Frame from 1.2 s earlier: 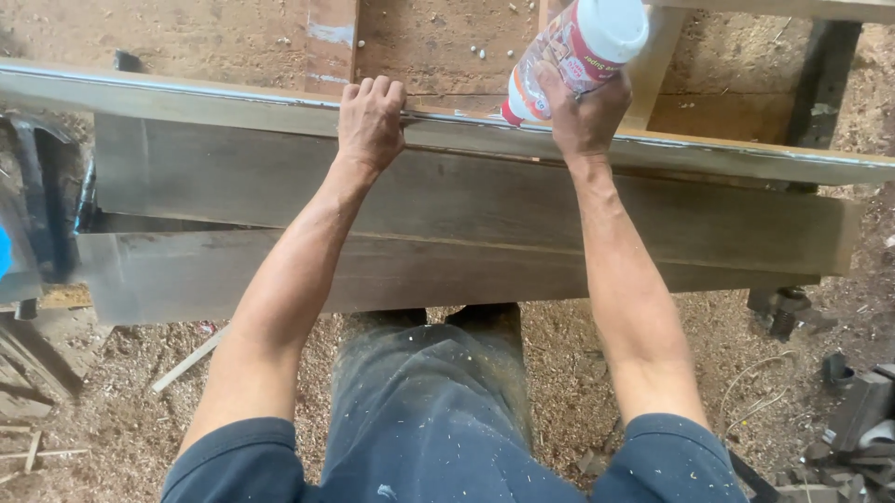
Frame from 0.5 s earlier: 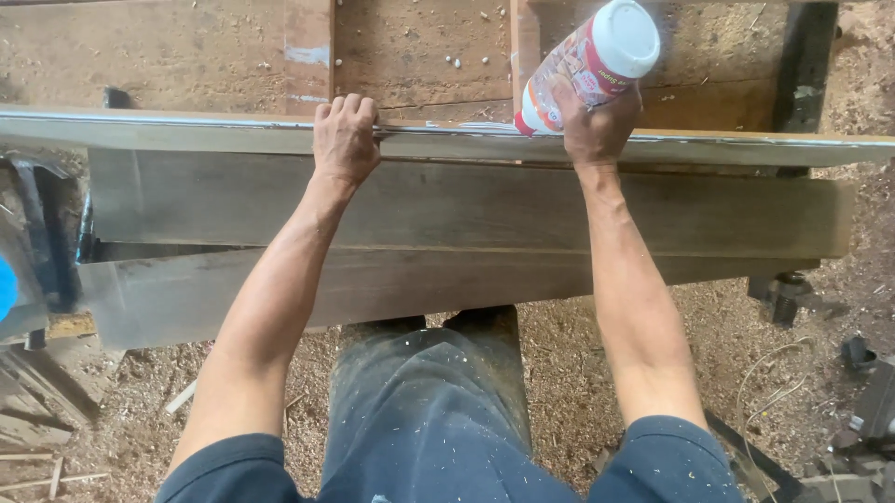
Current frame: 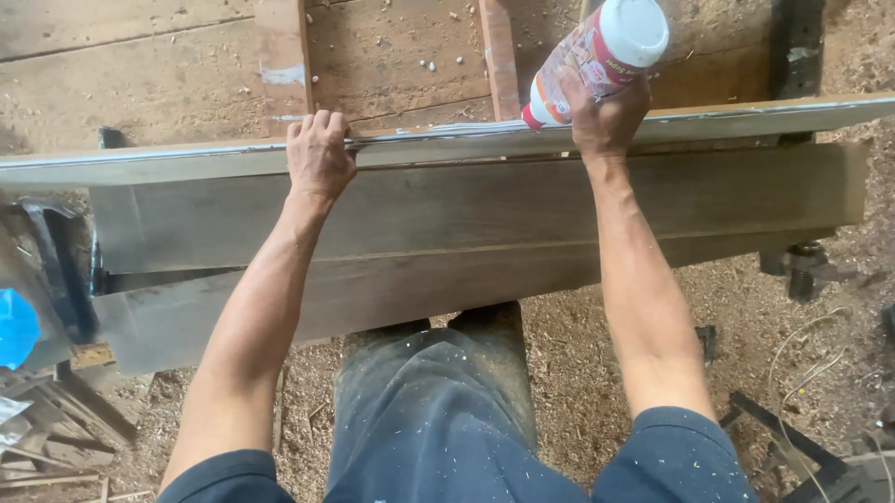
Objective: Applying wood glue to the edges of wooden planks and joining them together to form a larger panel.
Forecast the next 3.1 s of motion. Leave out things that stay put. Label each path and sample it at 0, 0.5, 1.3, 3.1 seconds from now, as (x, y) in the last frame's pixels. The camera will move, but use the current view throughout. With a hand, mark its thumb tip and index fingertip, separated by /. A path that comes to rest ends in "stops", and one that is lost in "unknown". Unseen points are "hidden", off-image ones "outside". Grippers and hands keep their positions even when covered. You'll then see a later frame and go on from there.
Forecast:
white glue bottle with red cap: (597, 60) (647, 61) (730, 62) (879, 78)
right hand: (565, 71)/(599, 49) (613, 69)/(648, 52) (699, 64)/(743, 48) (866, 63)/outside

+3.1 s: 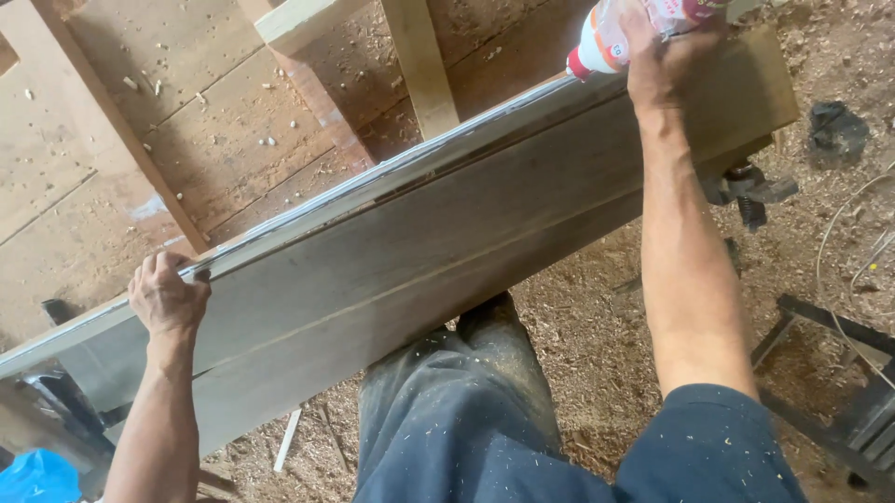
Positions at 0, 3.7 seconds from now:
white glue bottle with red cap: (652, 20) outside
left hand: (192, 276)/(184, 261) (199, 290)/(189, 279)
right hand: (632, 7)/outside outside

